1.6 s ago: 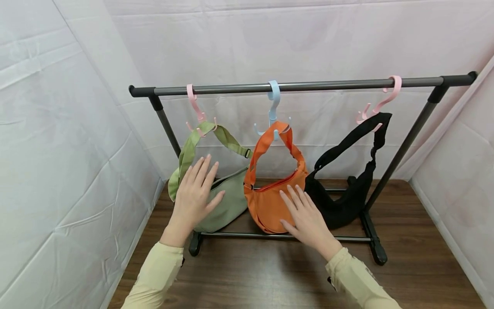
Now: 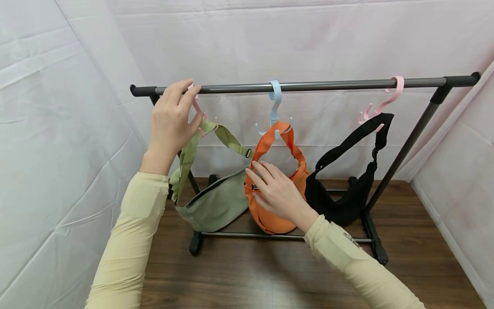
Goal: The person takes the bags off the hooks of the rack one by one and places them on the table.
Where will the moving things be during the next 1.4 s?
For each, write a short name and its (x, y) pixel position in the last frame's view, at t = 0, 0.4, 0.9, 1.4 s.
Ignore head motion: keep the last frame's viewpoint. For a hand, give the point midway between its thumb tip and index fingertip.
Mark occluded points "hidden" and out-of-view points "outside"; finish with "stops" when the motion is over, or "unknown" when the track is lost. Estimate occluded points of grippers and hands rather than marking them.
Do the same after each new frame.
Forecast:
right hand: (246, 180) (243, 177) (234, 166) (227, 147)

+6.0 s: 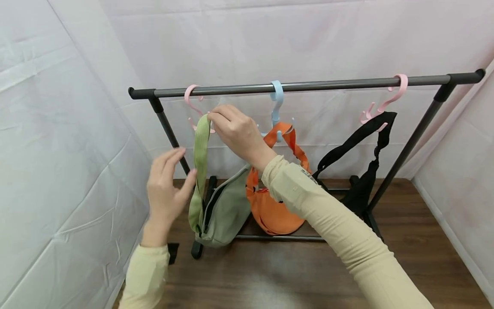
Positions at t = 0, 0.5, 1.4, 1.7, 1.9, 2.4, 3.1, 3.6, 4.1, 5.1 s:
green crossbody bag: (224, 213) (228, 213) (222, 213) (217, 214) (212, 214) (208, 217) (197, 228) (198, 229) (197, 230) (188, 225)
left hand: (189, 159) (203, 222) (206, 233) (196, 233) (190, 235) (179, 239) (166, 247) (166, 248) (166, 251) (151, 251)
right hand: (208, 119) (210, 118) (204, 117) (205, 117) (206, 117) (204, 123) (205, 145) (207, 164) (206, 171) (232, 197)

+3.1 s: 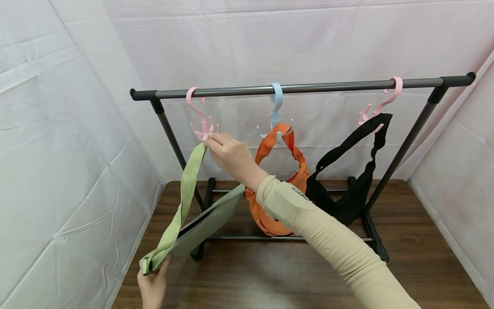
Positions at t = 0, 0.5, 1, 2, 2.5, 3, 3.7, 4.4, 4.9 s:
green crossbody bag: (198, 228) (198, 229) (197, 230) (188, 225) (182, 228) (181, 229) (186, 244) (188, 265) (187, 261)
left hand: (166, 248) (166, 249) (166, 252) (151, 252) (137, 262) (136, 259) (134, 261) (143, 255) (144, 246)
right hand: (205, 146) (207, 164) (206, 172) (231, 198) (231, 205) (226, 195) (230, 222) (231, 252) (227, 253)

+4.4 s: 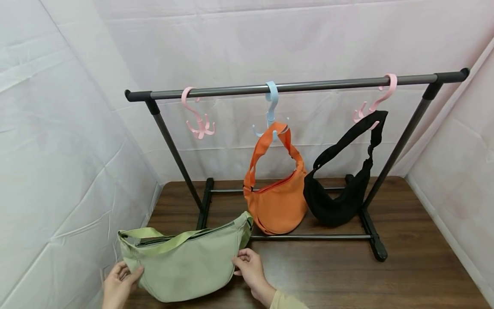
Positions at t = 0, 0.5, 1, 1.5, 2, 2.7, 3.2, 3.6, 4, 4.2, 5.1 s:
green crossbody bag: (187, 266) (186, 263) (184, 262) (186, 261) (192, 259) (193, 261) (207, 265) stops
left hand: (142, 256) (142, 247) (142, 246) (145, 246) (150, 244) (149, 248) (159, 211) (203, 186) (230, 166) (237, 154) (275, 101)
right hand: (229, 251) (226, 253) (222, 253) (222, 255) (224, 255) (232, 249) (239, 225) (254, 207) (267, 196) (271, 193) (277, 190)

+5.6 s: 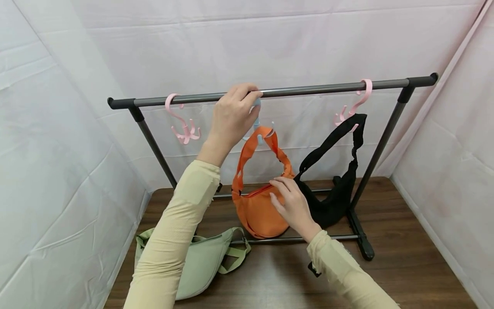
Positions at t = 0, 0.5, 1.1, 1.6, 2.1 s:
right hand: (265, 186) (268, 153) (264, 134) (263, 139) (273, 127)

